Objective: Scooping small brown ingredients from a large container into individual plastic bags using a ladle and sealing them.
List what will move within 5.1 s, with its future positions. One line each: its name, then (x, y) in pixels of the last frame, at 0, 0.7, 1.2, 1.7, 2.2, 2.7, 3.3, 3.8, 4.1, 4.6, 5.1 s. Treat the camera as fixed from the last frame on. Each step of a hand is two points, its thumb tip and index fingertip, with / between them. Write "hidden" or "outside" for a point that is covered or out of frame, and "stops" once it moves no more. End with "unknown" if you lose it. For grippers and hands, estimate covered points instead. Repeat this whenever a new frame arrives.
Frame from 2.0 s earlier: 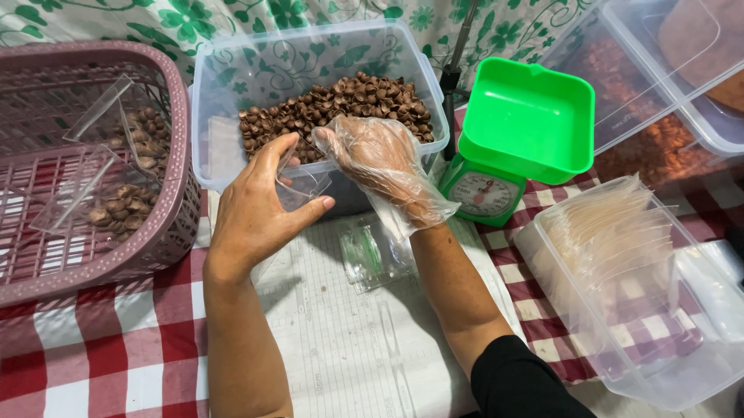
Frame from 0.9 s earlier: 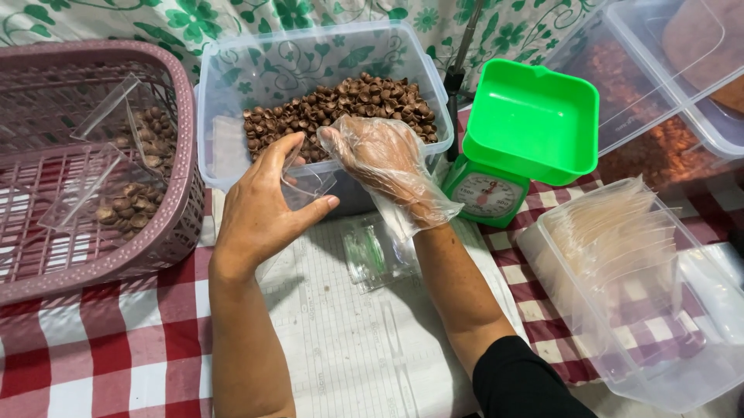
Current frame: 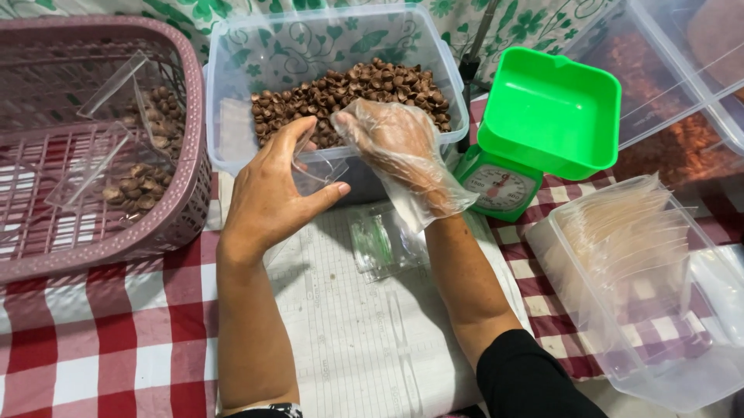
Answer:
metal ladle with dark handle: hidden hidden hidden hidden (328, 125) (314, 118) (309, 117) (299, 122) (302, 127) (307, 130) (319, 123)
right hand: (341, 116)/(364, 132) (337, 124)/(366, 148) (337, 123)/(370, 146) (334, 127)/(356, 131) (352, 119)/(342, 107) (317, 115)/(318, 87) (324, 118)/(322, 98) (321, 123)/(307, 102) (314, 132)/(301, 116) (312, 133)/(305, 117) (315, 127)/(311, 116)

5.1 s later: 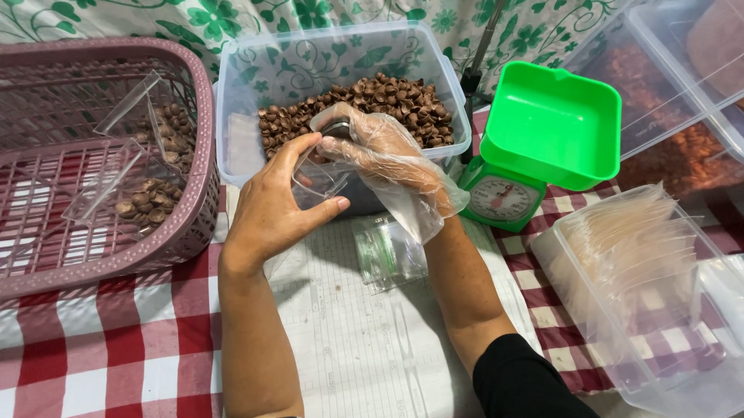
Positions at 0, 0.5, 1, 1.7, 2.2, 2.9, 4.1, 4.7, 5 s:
right hand: (319, 141)/(315, 131) (326, 123)/(323, 123) (344, 96)/(348, 98) (358, 81)/(361, 89) (353, 88)/(354, 95) (349, 94)/(352, 103) (349, 92)/(351, 100) (350, 91)/(352, 99) (353, 87)/(354, 97)

